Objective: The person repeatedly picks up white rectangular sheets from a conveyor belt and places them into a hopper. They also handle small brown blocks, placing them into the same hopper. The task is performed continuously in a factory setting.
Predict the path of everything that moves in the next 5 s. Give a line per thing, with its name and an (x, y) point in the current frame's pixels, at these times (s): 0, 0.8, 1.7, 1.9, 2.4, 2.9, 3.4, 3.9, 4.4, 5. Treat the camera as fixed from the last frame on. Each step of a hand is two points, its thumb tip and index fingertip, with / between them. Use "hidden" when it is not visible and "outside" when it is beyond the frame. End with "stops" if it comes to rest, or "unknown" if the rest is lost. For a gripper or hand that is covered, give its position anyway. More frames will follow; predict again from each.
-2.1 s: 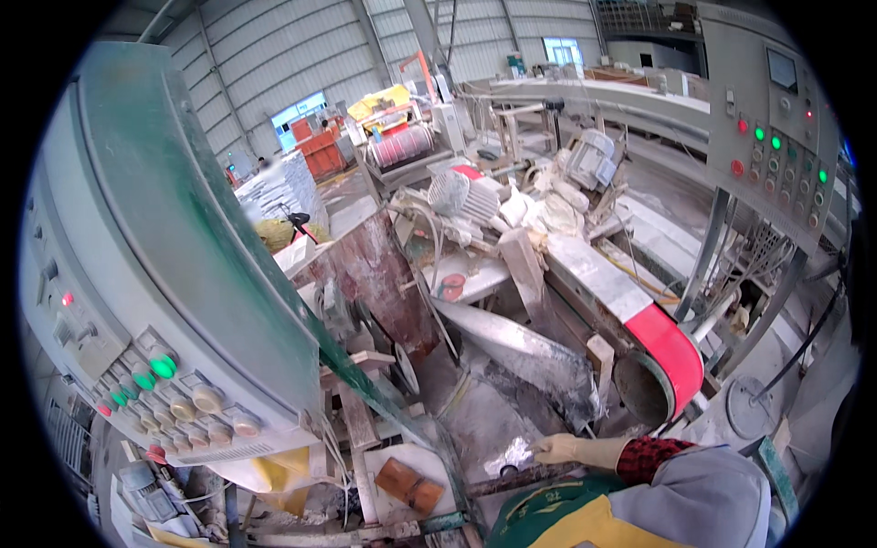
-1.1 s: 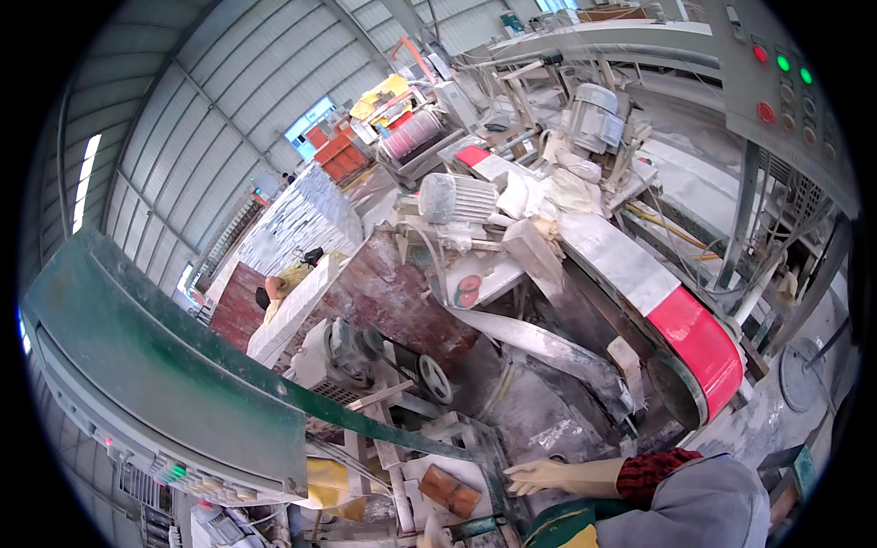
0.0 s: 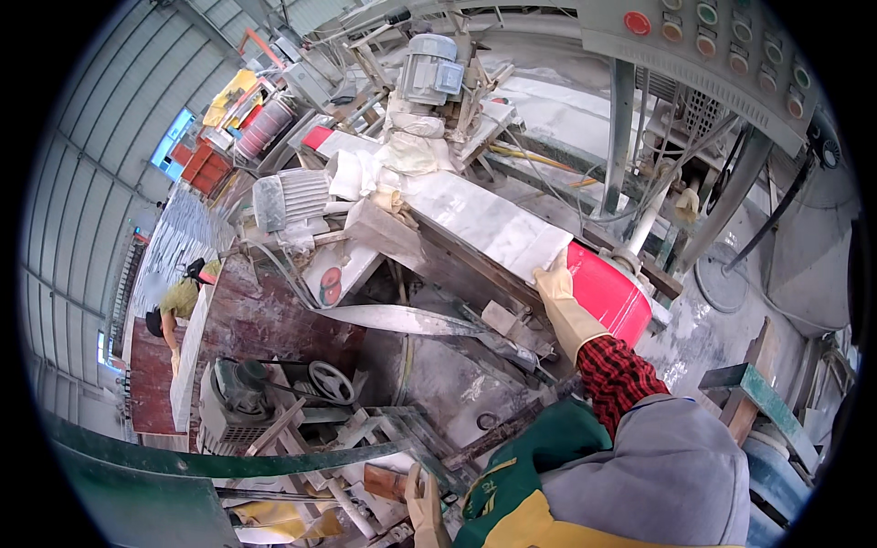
white rectangular tile: (543, 253) (524, 245) stops
white rectangular tile: hidden hidden hidden hidden hidden hidden hidden (409, 473) (536, 274) (542, 253)
left hand: (435, 479)/(421, 467) outside outside outside outside outside outside (443, 481)/(412, 464) (479, 444)/(461, 421) (455, 481)/(444, 468)
right hand: (539, 272)/(564, 247) (512, 305)/(514, 288) (475, 420)/(468, 410) (471, 428)/(464, 417) (476, 428)/(469, 418) (477, 436)/(466, 425) (490, 443)/(479, 435) (444, 454)/(438, 439) (537, 291)/(563, 256) (542, 268)/(568, 244)

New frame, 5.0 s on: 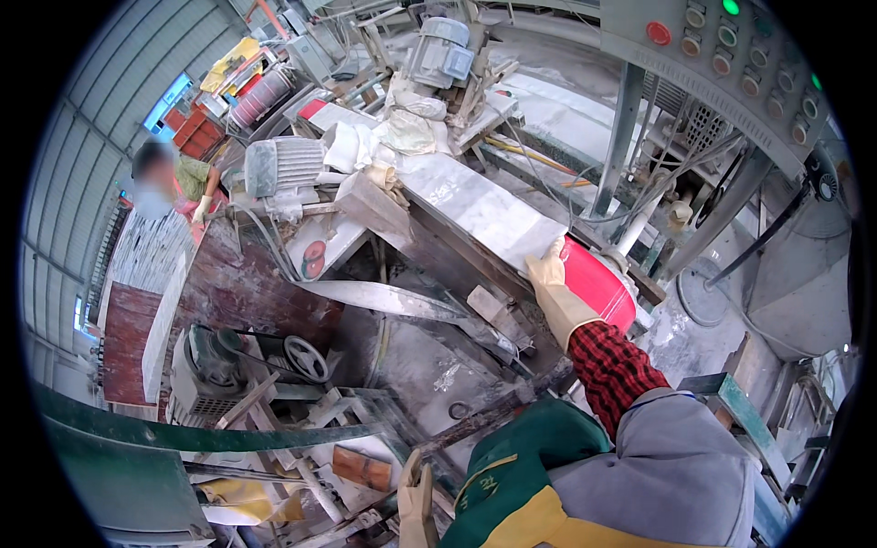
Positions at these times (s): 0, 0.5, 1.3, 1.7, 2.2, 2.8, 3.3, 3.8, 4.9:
white rectangular tile: hidden hidden hidden hidden hidden hidden hidden (406, 372) (540, 250)
left hand: (429, 469)/(418, 454) (395, 507)/(381, 496) outside outside outside outside outside (447, 436)/(422, 412) (389, 482)/(370, 469)
right hand: (532, 260)/(560, 239) (534, 251)/(539, 236) (429, 427)/(419, 416) (442, 437)/(434, 425) (440, 451)/(433, 438) (460, 444)/(450, 433) (436, 455)/(426, 447) (434, 389)/(430, 355) (544, 256)/(557, 244)

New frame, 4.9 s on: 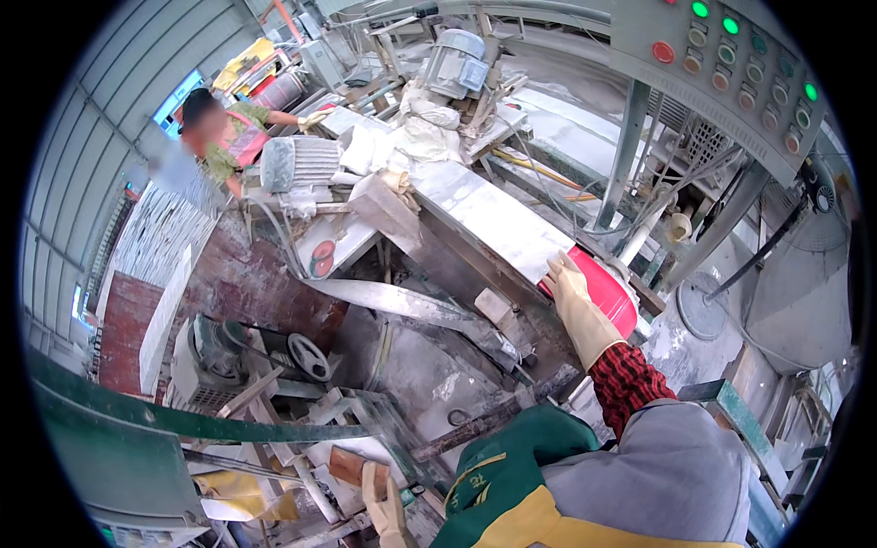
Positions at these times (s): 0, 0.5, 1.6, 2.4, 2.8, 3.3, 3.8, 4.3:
white rectangular tile: (547, 256) (531, 247) stops
white rectangular tile: hidden outside outside outside outside (451, 336) (556, 257) (547, 261)
left hand: (389, 481)/(371, 467) outside outside outside outside (467, 421)/(449, 385) (467, 414)/(453, 382) (442, 444)/(424, 423)
right hand: (550, 262)/(563, 252) (423, 432)/(413, 420) (426, 466)/(417, 456) (421, 471)/(413, 464) (423, 466)/(413, 461) (470, 348)/(473, 311) (547, 272)/(571, 248) (582, 263)/(573, 250)

